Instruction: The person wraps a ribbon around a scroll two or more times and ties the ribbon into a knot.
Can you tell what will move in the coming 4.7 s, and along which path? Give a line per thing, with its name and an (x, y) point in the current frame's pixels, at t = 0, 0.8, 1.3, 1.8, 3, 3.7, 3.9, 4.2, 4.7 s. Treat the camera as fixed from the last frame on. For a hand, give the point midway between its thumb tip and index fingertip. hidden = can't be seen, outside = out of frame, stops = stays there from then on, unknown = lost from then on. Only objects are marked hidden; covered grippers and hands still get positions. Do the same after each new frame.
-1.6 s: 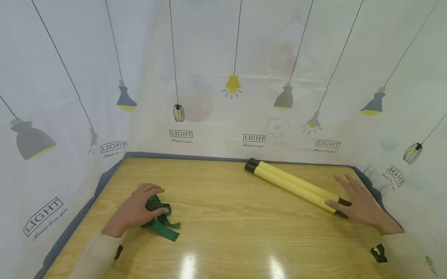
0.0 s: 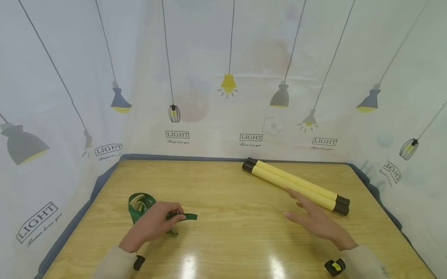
green ribbon: (142, 205) (156, 207) (159, 208) (165, 203) (201, 214) (202, 208) (202, 208) (203, 214) (202, 215)
left hand: (188, 215) (223, 211) (235, 218) (226, 221) (197, 214) (184, 210) (184, 209) (187, 214) (188, 215)
right hand: (283, 196) (249, 201) (238, 220) (244, 216) (274, 206) (290, 205) (294, 207) (295, 209) (301, 211)

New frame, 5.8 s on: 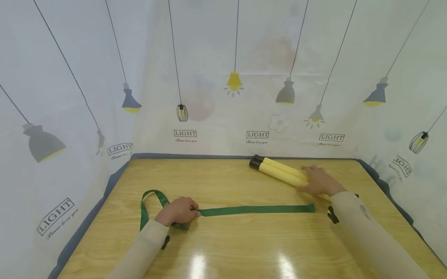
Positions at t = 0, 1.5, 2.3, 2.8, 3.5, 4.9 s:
yellow scroll with black ends: (302, 181) (296, 184) (261, 203) (246, 211) (245, 216) (245, 215)
right hand: (296, 176) (296, 186) (258, 202) (242, 209) (238, 216) (277, 204)

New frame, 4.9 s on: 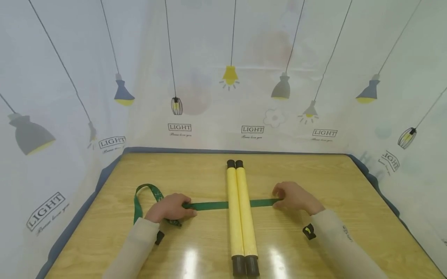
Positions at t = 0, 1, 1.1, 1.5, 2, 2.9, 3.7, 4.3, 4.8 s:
green ribbon: (204, 206) (204, 207) (204, 206) (211, 206) (217, 205) (223, 205) stops
left hand: (196, 208) (183, 206) (181, 205) (169, 203) (155, 199) (117, 192) (70, 188) (150, 192) (185, 204)
right hand: (271, 198) (288, 188) (291, 186) (306, 179) (321, 179) (350, 177) (368, 187) (347, 185) (303, 197)

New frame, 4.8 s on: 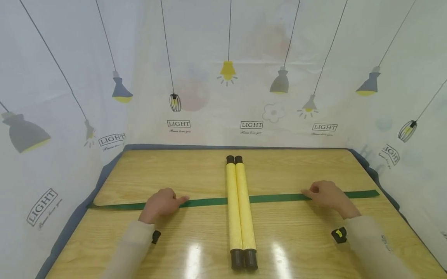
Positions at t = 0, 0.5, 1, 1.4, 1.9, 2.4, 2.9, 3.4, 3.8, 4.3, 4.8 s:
green ribbon: (225, 201) (225, 201) (225, 201) (225, 201) (225, 200) (225, 199) (224, 197) (224, 195) (224, 194) (237, 172) (237, 175)
left hand: (184, 200) (195, 202) (199, 201) (198, 203) (201, 197) (207, 181) (207, 168) (218, 162) (228, 167) (238, 171) (241, 173)
right hand: (302, 192) (285, 195) (283, 197) (282, 197) (281, 193) (271, 174) (273, 163) (260, 160) (249, 161) (239, 165) (238, 167)

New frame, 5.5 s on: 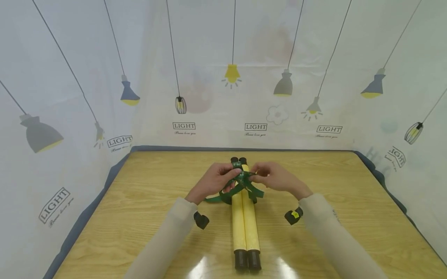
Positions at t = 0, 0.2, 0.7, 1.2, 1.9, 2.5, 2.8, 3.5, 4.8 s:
green ribbon: (242, 180) (241, 180) (245, 181) (239, 180) (241, 181) (246, 181) (245, 179) (249, 174) (242, 190)
left hand: (237, 174) (236, 173) (238, 169) (238, 169) (241, 171) (238, 172) (234, 168) (208, 158) (180, 171)
right hand: (250, 176) (257, 172) (252, 195) (246, 178) (243, 179) (254, 174) (265, 172) (289, 169) (308, 181)

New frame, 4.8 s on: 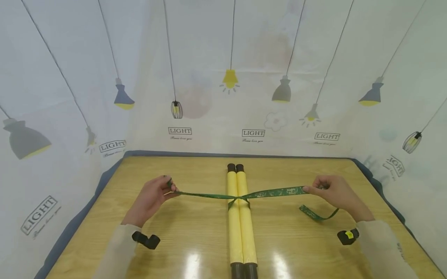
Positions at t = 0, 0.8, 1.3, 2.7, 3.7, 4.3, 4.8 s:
left hand: (175, 178) (169, 194) (166, 194) (200, 206) (214, 210) (220, 204) (224, 199)
right hand: (306, 189) (310, 196) (315, 199) unknown

